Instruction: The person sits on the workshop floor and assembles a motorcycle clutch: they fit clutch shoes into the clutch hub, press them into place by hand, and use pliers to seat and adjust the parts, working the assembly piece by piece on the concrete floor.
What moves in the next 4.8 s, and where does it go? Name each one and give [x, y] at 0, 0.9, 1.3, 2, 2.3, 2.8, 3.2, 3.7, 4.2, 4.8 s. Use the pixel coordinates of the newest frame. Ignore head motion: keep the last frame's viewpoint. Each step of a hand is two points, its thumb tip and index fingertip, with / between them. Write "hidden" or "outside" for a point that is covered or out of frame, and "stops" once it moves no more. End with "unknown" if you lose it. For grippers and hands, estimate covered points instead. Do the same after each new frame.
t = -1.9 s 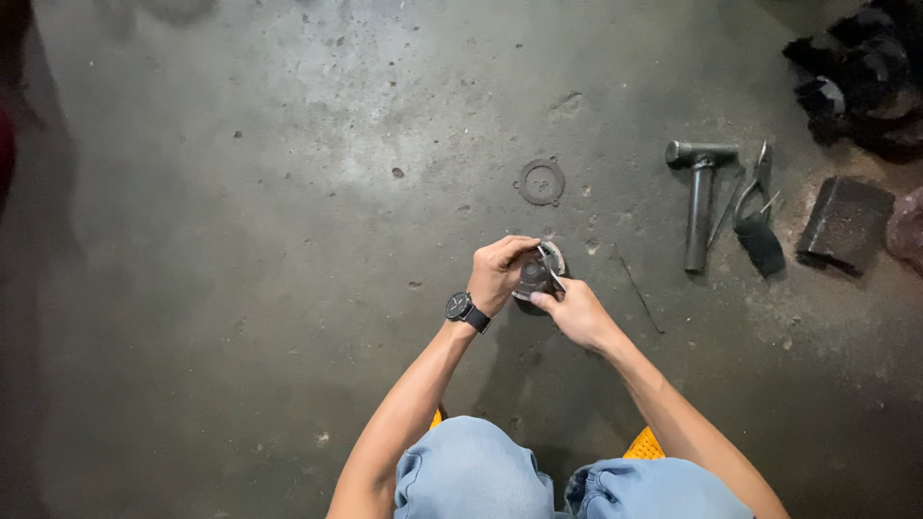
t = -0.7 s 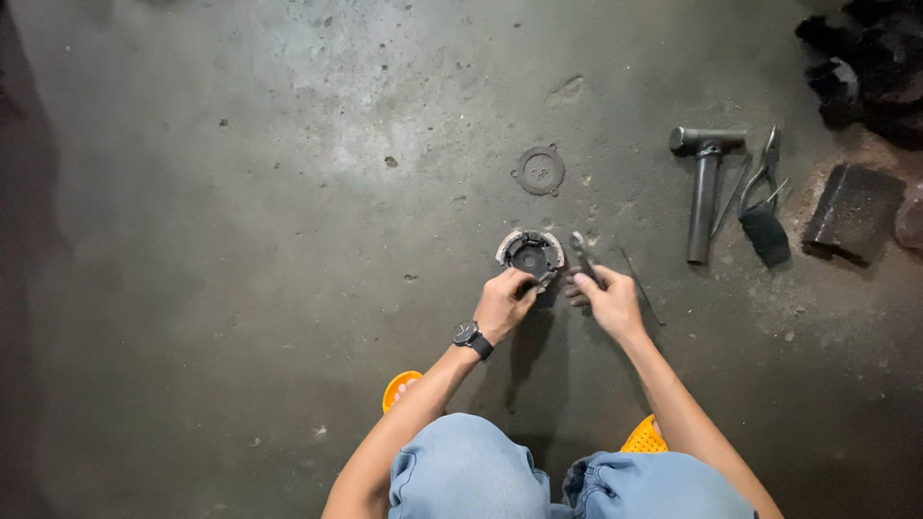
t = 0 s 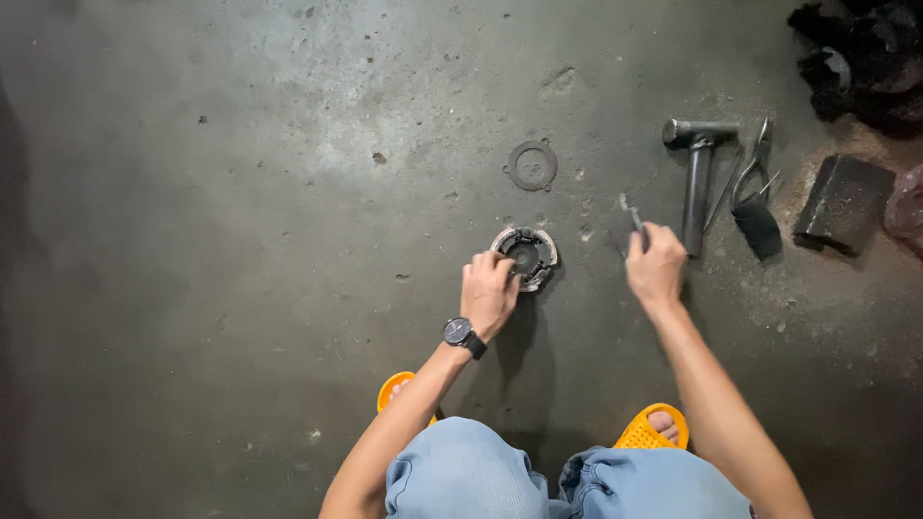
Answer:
round clutch hub assembly: [525, 259] [552, 267] [552, 269] [553, 270] [555, 269] [541, 286] [550, 274] [550, 268] [554, 274] [558, 270]
thin metal hook rod: hidden [632, 283] [579, 279] [550, 274] [543, 274] [556, 273] [566, 273] [581, 272] [554, 270] [547, 273]
left hand: [519, 282]/[512, 265] [556, 310]/[544, 228] [537, 299]/[528, 233] [536, 275]/[531, 239] [535, 270]/[528, 246] [531, 260]/[526, 249] [538, 277]/[539, 236] [542, 294]/[519, 260] [541, 280]/[523, 245] [542, 273]/[531, 251]
right hand: [630, 237]/[638, 229] [639, 295]/[649, 292] [596, 287]/[598, 283] [561, 282]/[561, 280] [550, 287]/[546, 286] [540, 262]/[545, 262] [589, 275]/[593, 272] [593, 278]/[601, 275] [565, 275]/[572, 270] [559, 282]/[562, 280]

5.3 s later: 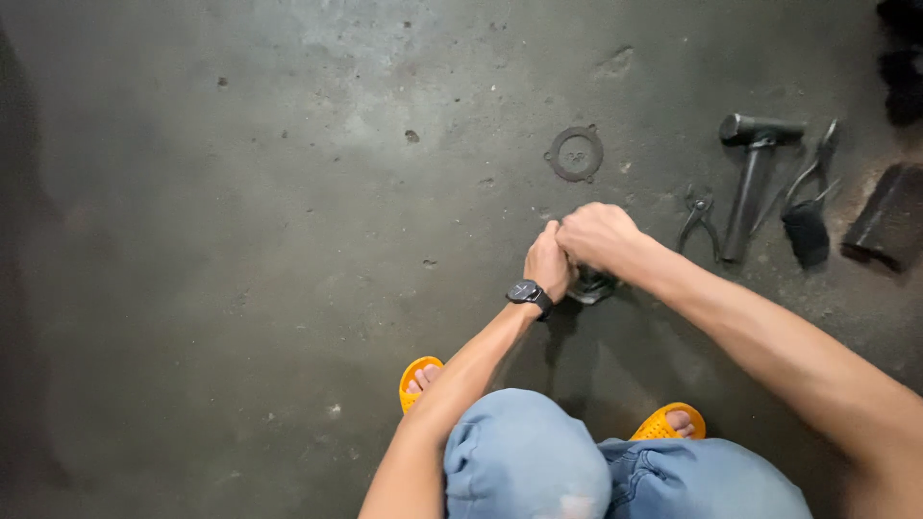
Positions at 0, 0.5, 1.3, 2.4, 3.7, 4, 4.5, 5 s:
thin metal hook rod: [619, 272] [654, 272] [590, 273] hidden [613, 286] [594, 267] [584, 274] [588, 278]
left hand: [569, 252]/[563, 241] [595, 300]/[623, 245] [555, 275]/[553, 248] [572, 272]/[561, 257] [585, 305]/[578, 234] [549, 280]/[538, 237] [571, 274]/[567, 240] [573, 272]/[566, 247]
right hand: [579, 258]/[585, 257] [664, 279]/[672, 270] [600, 275]/[604, 269] [594, 276]/[598, 278] [622, 290]/[630, 284] [602, 272]/[607, 263] [594, 283]/[597, 276] [594, 284]/[596, 279]

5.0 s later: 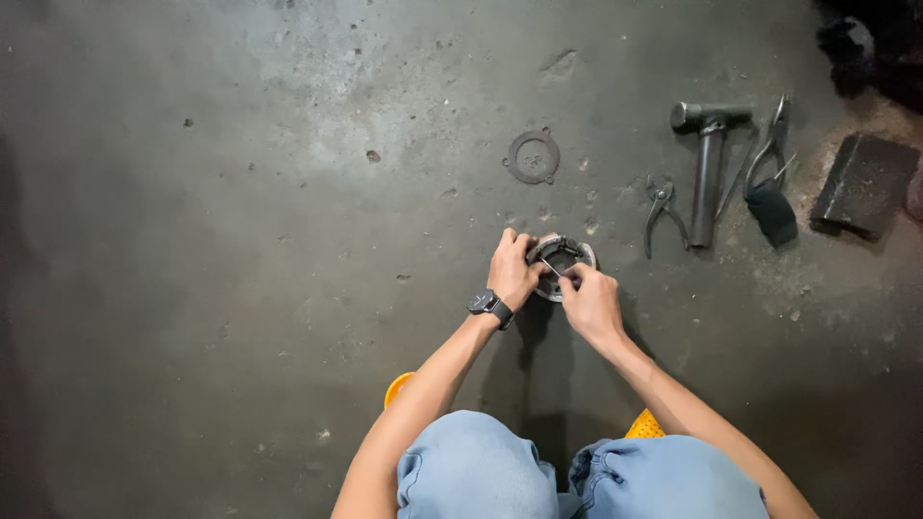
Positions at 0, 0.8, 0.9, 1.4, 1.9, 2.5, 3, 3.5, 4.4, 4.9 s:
round clutch hub assembly: [562, 268] [559, 277] [558, 265] [531, 243] [537, 243] [538, 238] stops
slip-joint pliers: [663, 215] [663, 215] [663, 215] [656, 200] [599, 266] [587, 250] [579, 254] [588, 258] [593, 234] [625, 209]
thin metal hook rod: [554, 270] [569, 260] [571, 259] [677, 296] stops
left hand: [543, 266]/[534, 242] [544, 255]/[536, 243] [542, 251]/[534, 233] [512, 257]/[495, 226] [548, 274]/[521, 210] [549, 274]/[520, 210] [544, 265]/[527, 211] [553, 269]/[526, 205] [552, 274]/[525, 201] [556, 273]/[519, 210]
right hand: [564, 275]/[567, 270] [561, 254]/[564, 247] [592, 262]/[597, 253] [648, 201]/[671, 194] [613, 267]/[614, 247] [581, 235]/[573, 234] [571, 232]/[569, 241] [580, 236]/[573, 235] [585, 219]/[582, 218] [609, 203]/[631, 216]

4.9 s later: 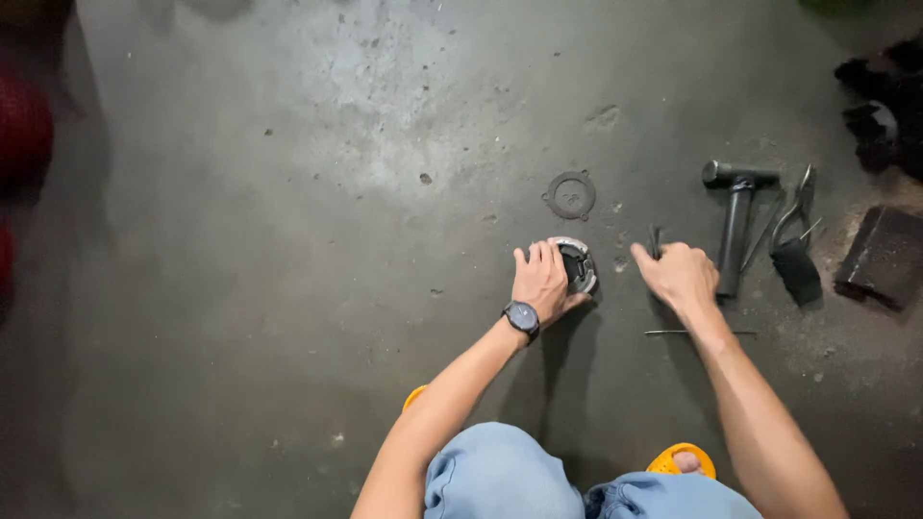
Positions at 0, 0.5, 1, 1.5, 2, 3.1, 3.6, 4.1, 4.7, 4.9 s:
slip-joint pliers: [656, 248] [680, 262] [680, 262] [680, 262] [680, 262] [674, 264] [721, 276] [757, 235] [568, 278] [570, 281]
flat metal ring plate: [571, 195] [570, 194] [652, 196] [578, 285] [574, 283] stops
left hand: [584, 303]/[555, 239] [554, 294]/[555, 246] [563, 309]/[560, 244] [524, 284]/[521, 278] [541, 275]/[533, 275] [528, 232]/[522, 230] [554, 194]/[564, 189] [558, 214]/[563, 205] [544, 257]/[545, 250] [548, 264]/[546, 259]
right hand: [640, 242]/[660, 257] [582, 193]/[603, 181] [666, 196]/[677, 181] [606, 292]/[606, 280] [593, 286]/[594, 277] [681, 287]/[693, 266] [721, 287]/[705, 284] [717, 255]/[702, 237] [567, 278]/[573, 293] [563, 284]/[576, 300]

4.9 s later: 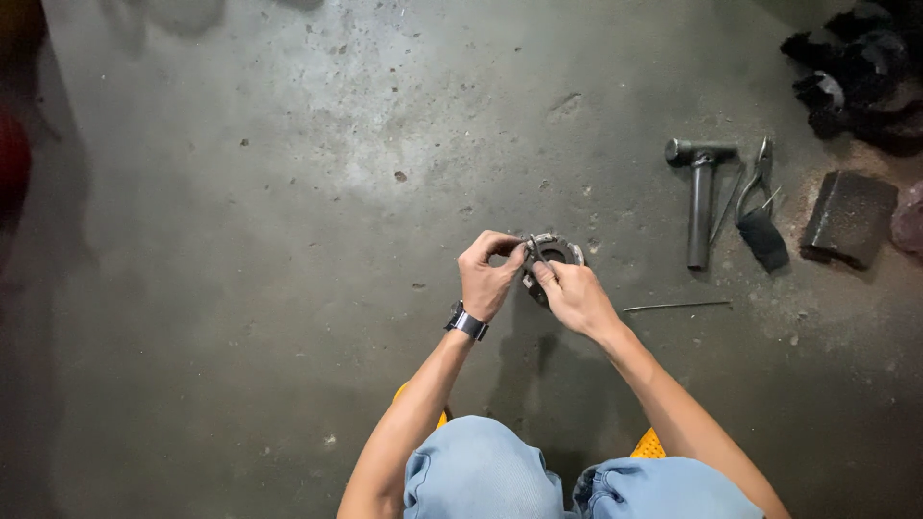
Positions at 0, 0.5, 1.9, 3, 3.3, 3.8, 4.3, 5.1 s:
slip-joint pliers: [539, 258] [540, 253] [594, 324] [578, 296] stops
left hand: [520, 246]/[518, 242] [526, 247]/[522, 239] [561, 299]/[564, 228] [476, 259]/[470, 255] [501, 262]/[492, 255] [508, 262]/[503, 254] [547, 265]/[550, 259] [558, 261]/[556, 258]
right hand: [537, 265]/[552, 281] [540, 263]/[555, 281] [591, 334]/[601, 348] [570, 297]/[575, 318] stops

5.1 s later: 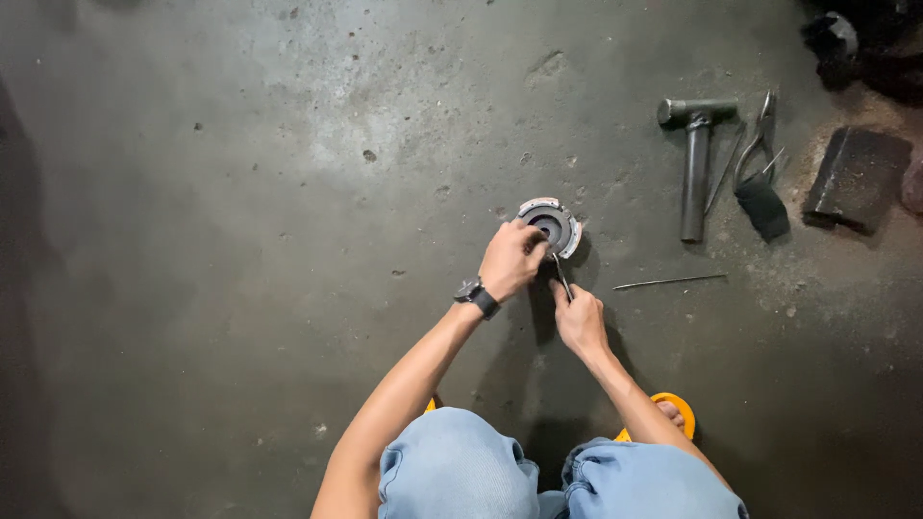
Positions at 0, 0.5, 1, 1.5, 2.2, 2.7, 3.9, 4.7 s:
left hand: [544, 243]/[542, 238] [543, 252]/[540, 245] [545, 255]/[544, 248] [542, 268]/[545, 248] [526, 272]/[542, 256] [525, 271]/[542, 256] [526, 272]/[541, 256] [517, 250]/[509, 218]
right hand: [556, 282]/[565, 296] [557, 283]/[564, 296] [557, 282]/[564, 297] [565, 297]/[573, 303] [574, 266]/[573, 283] [568, 261]/[571, 277] [566, 271]/[581, 277] [568, 270]/[575, 276]

